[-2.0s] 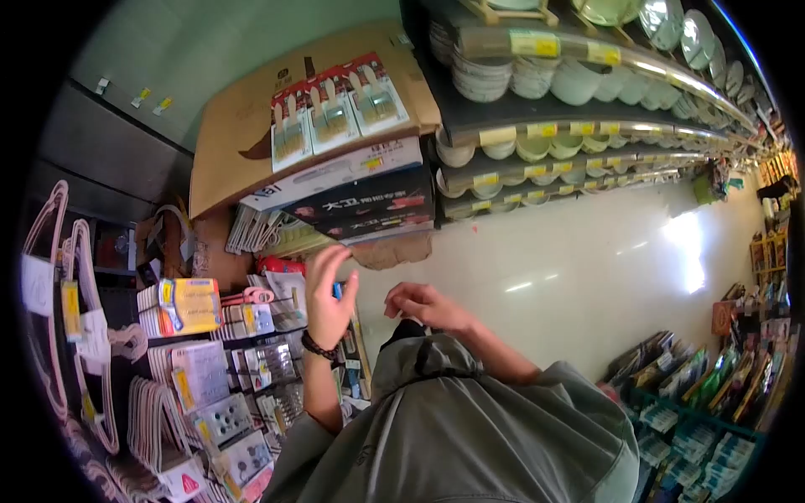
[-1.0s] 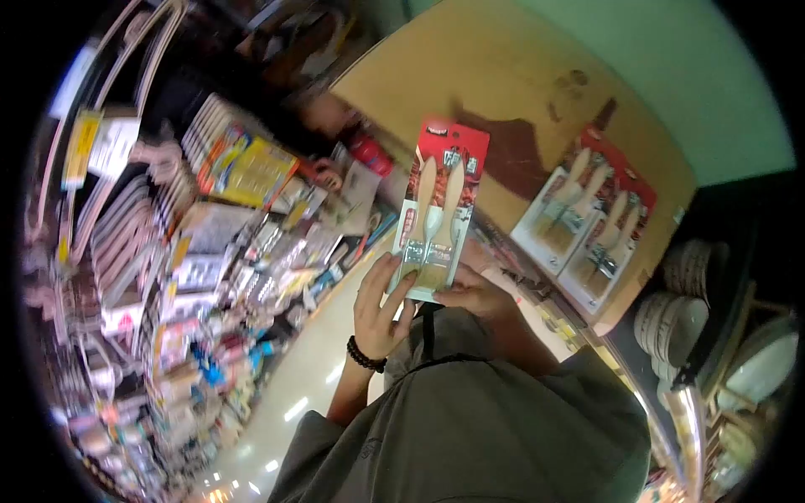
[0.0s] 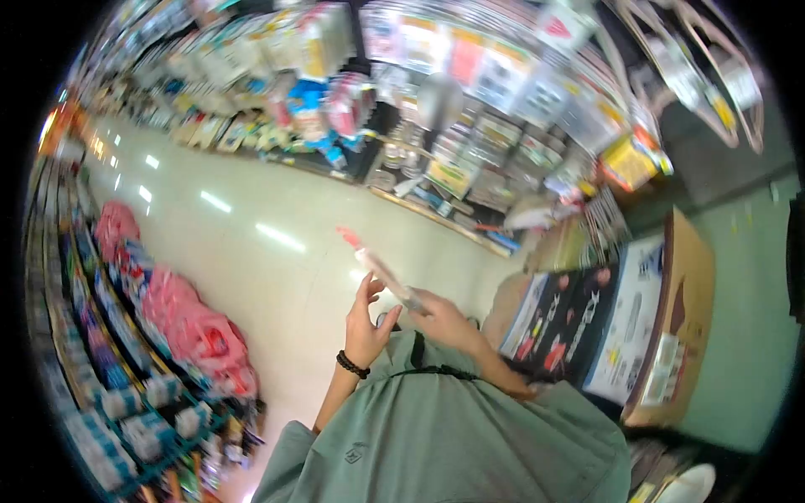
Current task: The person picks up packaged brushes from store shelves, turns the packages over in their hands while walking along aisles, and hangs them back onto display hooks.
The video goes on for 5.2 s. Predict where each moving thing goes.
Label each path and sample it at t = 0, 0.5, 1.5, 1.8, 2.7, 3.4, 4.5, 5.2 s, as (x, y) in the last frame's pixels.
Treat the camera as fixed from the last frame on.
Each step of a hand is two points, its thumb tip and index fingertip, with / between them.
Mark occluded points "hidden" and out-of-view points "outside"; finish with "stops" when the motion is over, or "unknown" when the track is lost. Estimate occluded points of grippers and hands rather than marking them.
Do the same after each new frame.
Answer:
red and white brush pack: (384, 273) (231, 290) (147, 164) (133, 147) (123, 121) (104, 135) (97, 127) (92, 119)
left hand: (395, 306)/(372, 276) (258, 305)/(247, 298) (163, 180)/(160, 186) (142, 164)/(145, 165) (124, 136)/(126, 138) (109, 146)/(111, 148) (101, 134)/(100, 139) (97, 124)/(95, 126)
right hand: (412, 315)/(405, 291) (283, 299)/(262, 287) (169, 174)/(166, 170) (152, 153)/(151, 150) (133, 122)/(134, 126) (114, 136)/(115, 138) (102, 129)/(102, 131) (97, 124)/(99, 124)

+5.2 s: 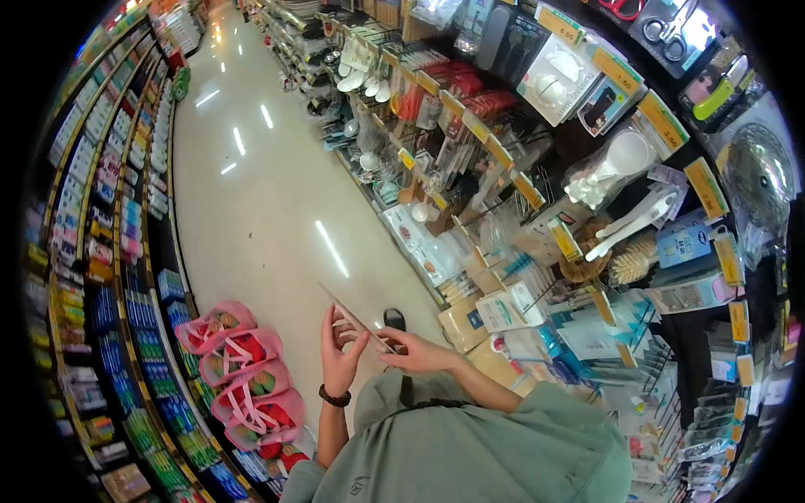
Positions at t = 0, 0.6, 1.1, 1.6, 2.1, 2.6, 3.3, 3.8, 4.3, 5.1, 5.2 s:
red and white brush pack: (357, 321) (400, 154) (421, 119) (431, 116) (455, 87) hidden hidden hidden hidden hidden hidden
left hand: (365, 335)/(334, 306) (401, 162)/(392, 140) (421, 115)/(415, 95) (425, 110)/(421, 95) (447, 101)/(446, 90) (403, 233)/(417, 229) (473, 404)/(477, 408) outside outside outside outside
right hand: (381, 359)/(371, 336) (388, 193)/(389, 184) (407, 153)/(420, 153) (409, 142)/(425, 143) (388, 173)/(409, 177) (407, 276)/(417, 275) (479, 452)/(480, 450) outside outside outside outside

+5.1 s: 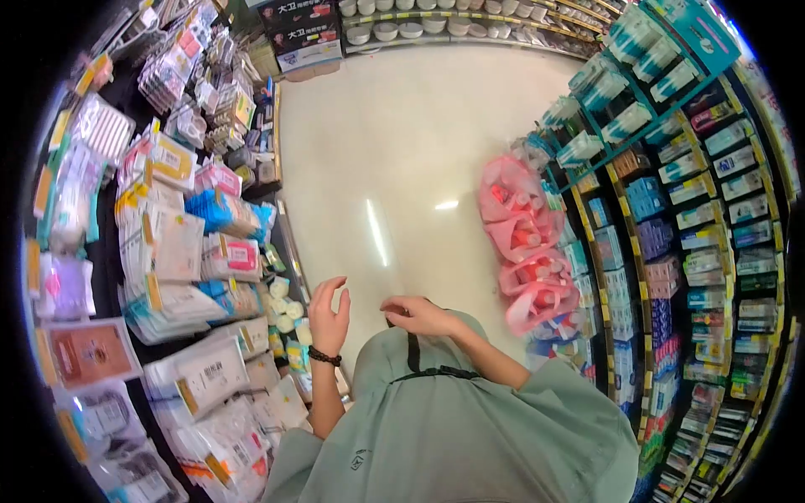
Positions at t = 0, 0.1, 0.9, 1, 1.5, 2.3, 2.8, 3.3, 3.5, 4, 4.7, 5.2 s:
red and white brush pack: hidden hidden hidden hidden outside outside outside outside outside outside outside (382, 19)
left hand: (345, 292)/(343, 282) (348, 260)/(346, 250) (343, 57)/(344, 53) (340, 49)/(341, 46) (306, 2)/outside outside outside outside outside outside outside (371, 8)/(376, 13)
right hand: (388, 316)/(384, 310) (383, 288)/(379, 284) (346, 66)/(344, 72) (340, 59)/(337, 66) (323, 1)/(320, 6) outside outside outside outside outside outside (362, 16)/(362, 29)

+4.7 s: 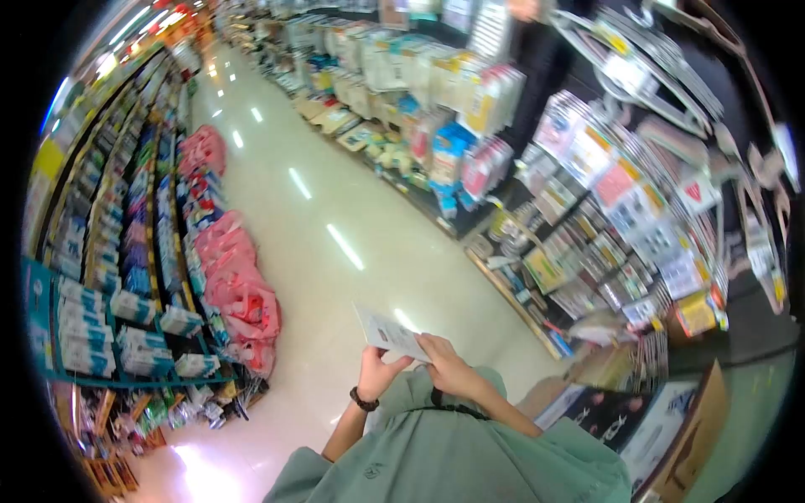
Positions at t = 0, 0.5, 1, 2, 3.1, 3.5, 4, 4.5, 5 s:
red and white brush pack: (391, 334) (322, 297) (299, 195) (242, 116) (220, 98) (208, 95) (211, 85) (214, 72) (227, 57)
left hand: (410, 357)/(405, 342) (335, 299)/(323, 286) (286, 182)/(291, 179) (241, 123)/(238, 123) (217, 101)/(217, 103) (206, 100)/(204, 102) (206, 90)/(208, 91) (213, 76)/(212, 76) (227, 53)/(227, 53)
right hand: (429, 363)/(419, 335) (357, 302)/(345, 275) (322, 197)/(321, 178) (257, 101)/(257, 93) (225, 87)/(224, 87) (211, 83)/(214, 83) (213, 76)/(219, 73) (221, 63)/(224, 63) (233, 57)/(233, 59)

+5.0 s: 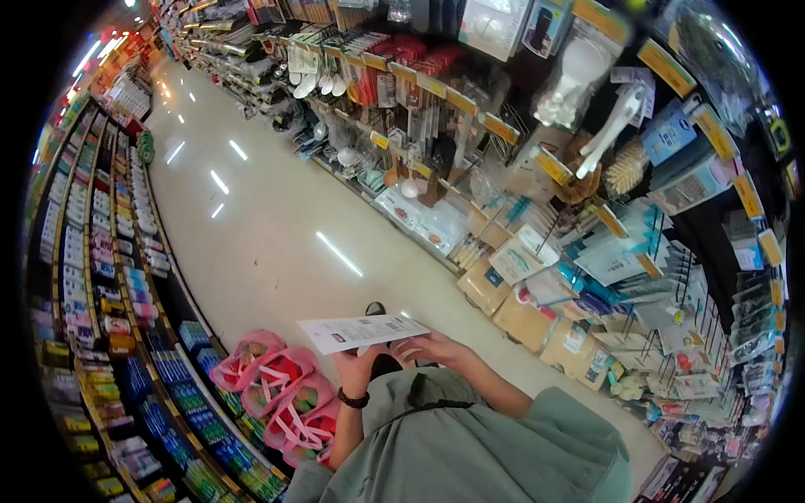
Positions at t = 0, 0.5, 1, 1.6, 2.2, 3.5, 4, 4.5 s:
red and white brush pack: (362, 332) (315, 202) (360, 131) (376, 95) (386, 93) hidden hidden hidden
left hand: (378, 341)/(362, 326) (315, 211)/(301, 199) (349, 142)/(341, 129) (372, 99)/(360, 81) (373, 94)/(367, 76) (371, 162)/(378, 154) (386, 270)/(399, 273) (420, 396)/(427, 402)
right hand: (407, 341)/(395, 330) (340, 237)/(337, 223) (347, 174)/(348, 171) (375, 124)/(378, 127) (375, 117)/(377, 120) (349, 210)/(361, 214) (379, 295)/(389, 298) (393, 399)/(398, 398)

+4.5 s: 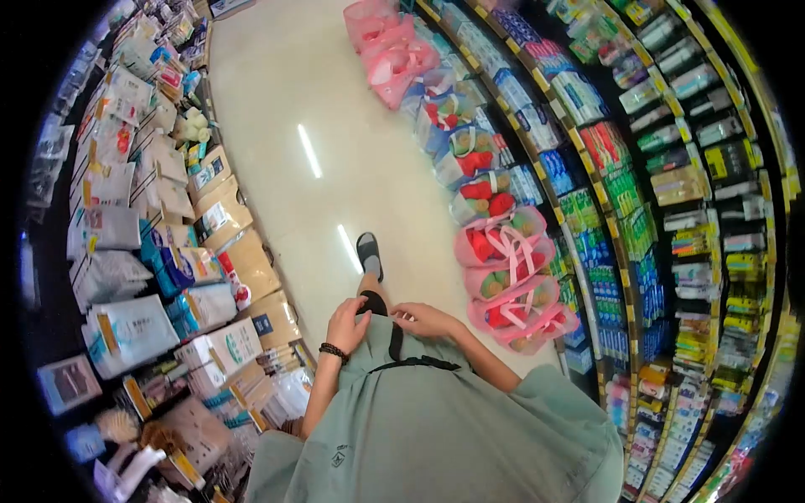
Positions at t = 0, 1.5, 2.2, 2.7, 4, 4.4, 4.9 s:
left hand: (368, 313)/(365, 299) (249, 22)/(246, 20) (219, 3)/(218, 3) outside outside outside outside
right hand: (398, 322)/(393, 315) (250, 21)/(247, 26) outside/(221, 1) outside outside outside outside

